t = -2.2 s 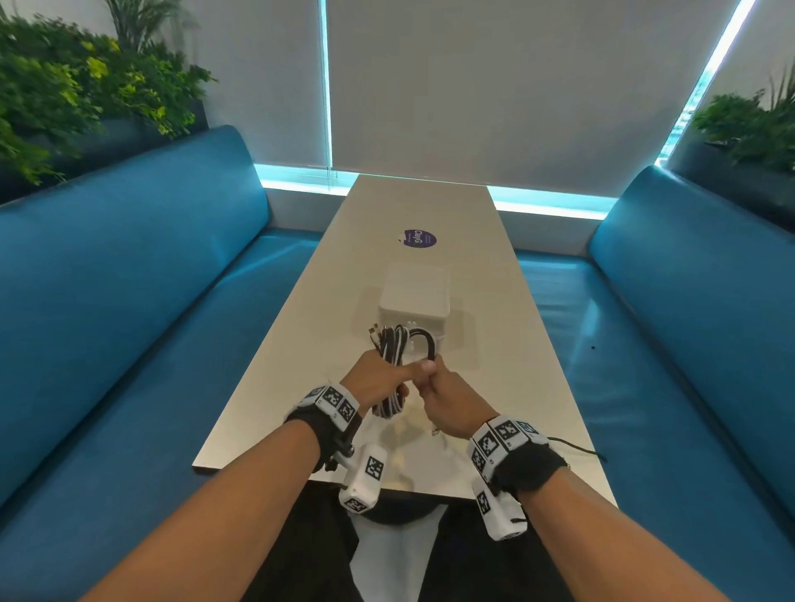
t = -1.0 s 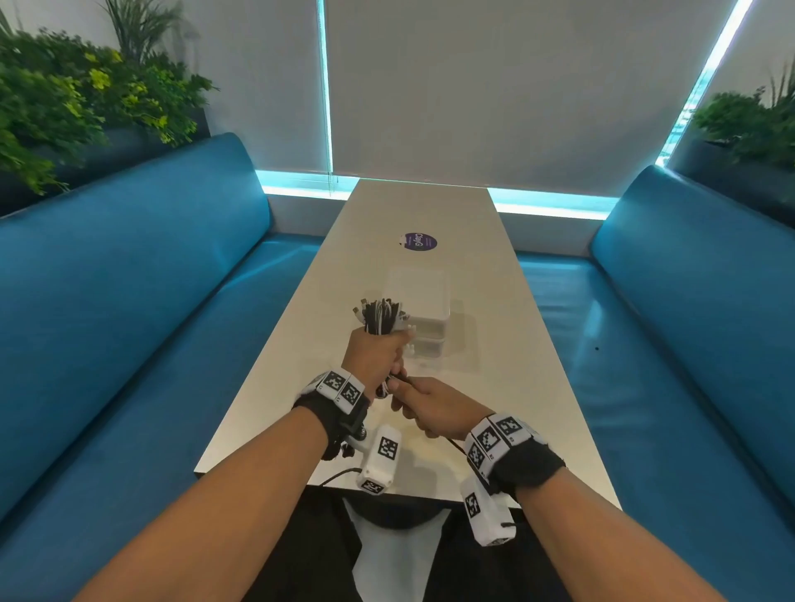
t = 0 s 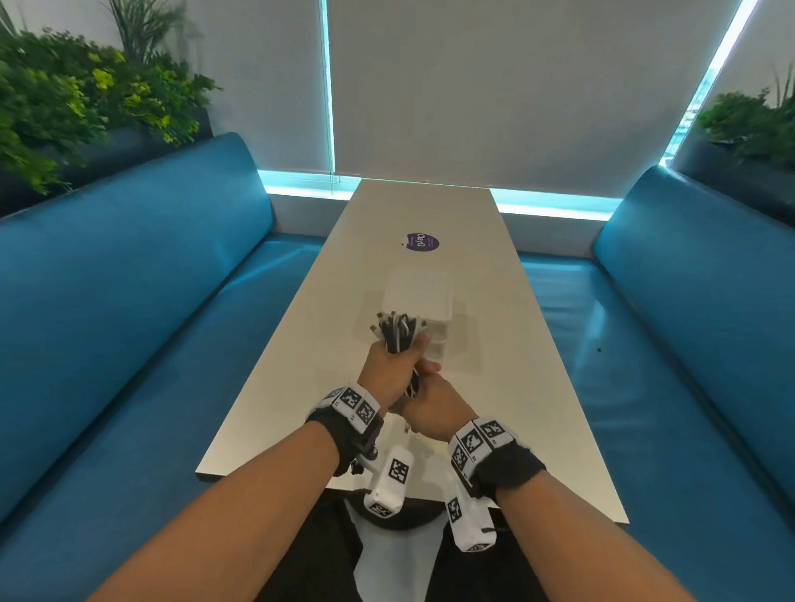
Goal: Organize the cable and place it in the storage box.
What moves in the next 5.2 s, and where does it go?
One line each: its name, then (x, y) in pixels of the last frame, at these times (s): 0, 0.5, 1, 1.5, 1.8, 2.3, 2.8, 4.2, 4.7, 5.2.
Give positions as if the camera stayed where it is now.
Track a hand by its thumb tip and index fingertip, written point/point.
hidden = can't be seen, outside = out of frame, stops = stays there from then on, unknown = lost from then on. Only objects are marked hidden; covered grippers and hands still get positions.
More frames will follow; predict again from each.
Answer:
bundle of black and white cables: (401, 351) (407, 349) (409, 387) (403, 391) (403, 392) (401, 382) (407, 398) (394, 363) (408, 375) (397, 369)
left hand: (428, 331)/(428, 354) (432, 329)/(421, 344) (441, 405)/(423, 411) (419, 410)/(409, 404) (417, 410)/(400, 409) (420, 394)/(412, 397) (435, 398)/(425, 406) (428, 339)/(407, 373) (436, 376)/(426, 379) (414, 371)/(404, 373)
right hand: (383, 402)/(389, 380) (377, 432)/(390, 388) (429, 407)/(432, 423) (433, 394)/(434, 413) (431, 391)/(431, 407) (435, 385)/(435, 403) (449, 380)/(440, 382) (423, 377)/(418, 401) (423, 400)/(421, 411) (453, 353)/(435, 370)

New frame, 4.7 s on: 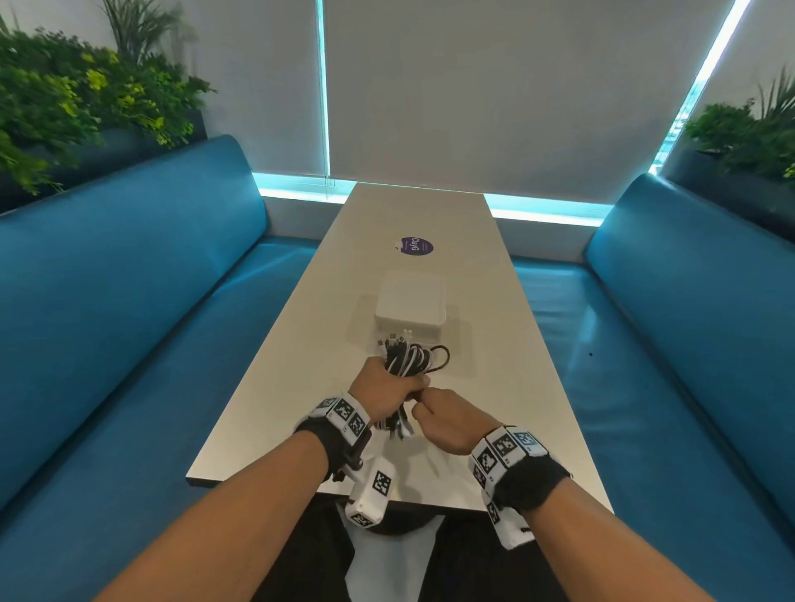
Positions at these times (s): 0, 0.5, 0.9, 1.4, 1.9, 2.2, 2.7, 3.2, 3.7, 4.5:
bundle of black and white cables: (401, 379) (390, 373) (428, 431) (412, 419) (416, 413) (410, 415) (414, 393) (413, 389) (422, 390) (418, 325)
left hand: (429, 380)/(419, 383) (407, 375)/(398, 377) (415, 429)/(415, 412) (398, 423)/(397, 409) (394, 428)/(399, 424) (384, 415)/(389, 404) (397, 390)/(404, 379) (404, 397)/(400, 397) (412, 399)/(412, 392) (392, 375)/(392, 383)
right hand: (416, 404)/(414, 415) (446, 357)/(428, 374) (402, 452)/(408, 404) (414, 441)/(420, 423) (421, 430)/(422, 414) (393, 447)/(413, 422) (410, 408)/(419, 395) (415, 396)/(425, 391) (430, 392)/(430, 390) (422, 342)/(419, 322)

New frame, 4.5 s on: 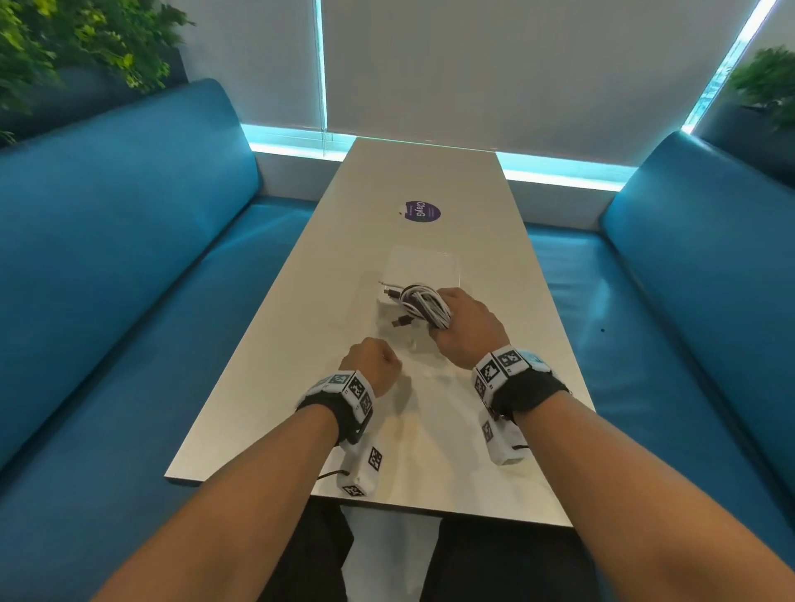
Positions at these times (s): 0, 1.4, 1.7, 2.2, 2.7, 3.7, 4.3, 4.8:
bundle of black and white cables: (425, 307) (427, 325) (426, 325) (426, 326) (430, 333) (412, 385) (409, 381) (413, 386)
clear plastic drawer: (415, 339) (418, 382) (422, 419) (424, 428) (422, 415) stops
white storage box: (420, 285) (420, 285) (420, 285) (420, 285) (420, 285) (420, 338) (425, 335) (418, 327)
left hand: (394, 360)/(394, 368) (390, 379)/(378, 369) (386, 411)/(379, 407) (393, 415)/(376, 398) (387, 383)/(396, 321) (404, 405)/(402, 315) (400, 405)/(402, 314) (403, 397)/(396, 311)
right hand: (430, 326)/(426, 302) (432, 346)/(435, 333) (431, 346)/(435, 333) (432, 346)/(435, 333) (433, 351)/(435, 339) (411, 400)/(429, 394) (409, 392)/(416, 384) (397, 412)/(441, 361)

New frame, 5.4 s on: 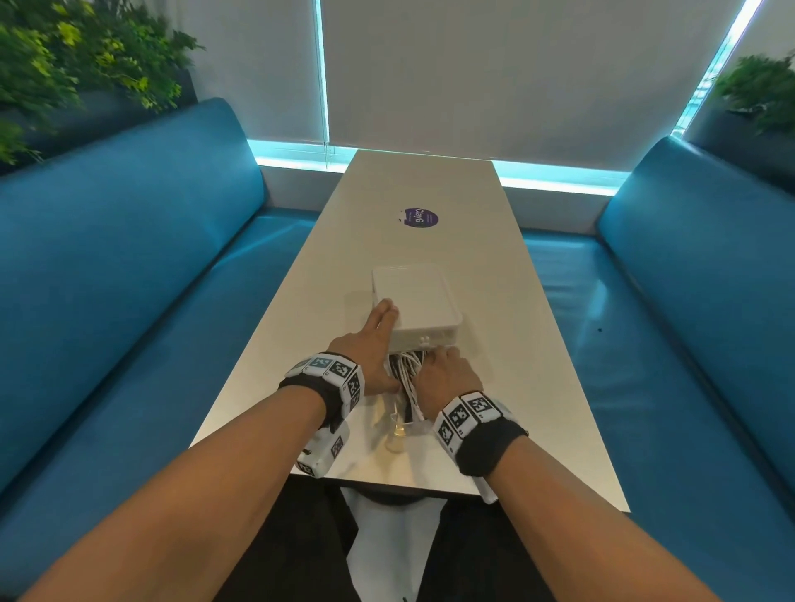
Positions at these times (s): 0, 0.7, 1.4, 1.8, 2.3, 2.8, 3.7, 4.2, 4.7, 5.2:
clear plastic drawer: (424, 398) (424, 398) (424, 398) (424, 398) (424, 398) (425, 399) (417, 395) (422, 382) (424, 374) (428, 365)
white storage box: (416, 305) (419, 306) (419, 305) (419, 307) (417, 306) (418, 307) (423, 309) (427, 309) (430, 312) (432, 315)
left hand: (401, 386)/(395, 306) (403, 385)/(399, 307) (401, 356)/(391, 314) (402, 361)/(392, 309) (400, 366)/(392, 316) (399, 363)/(394, 319) (393, 343)/(398, 297) stops
right hand: (426, 373)/(432, 365) (404, 370)/(417, 380) (408, 371)/(415, 380) (426, 362)/(430, 375) (430, 358)/(435, 367) (433, 367)/(465, 354) (410, 372)/(454, 367) (422, 374)/(459, 352) (427, 387)/(454, 346) (427, 367)/(456, 353)

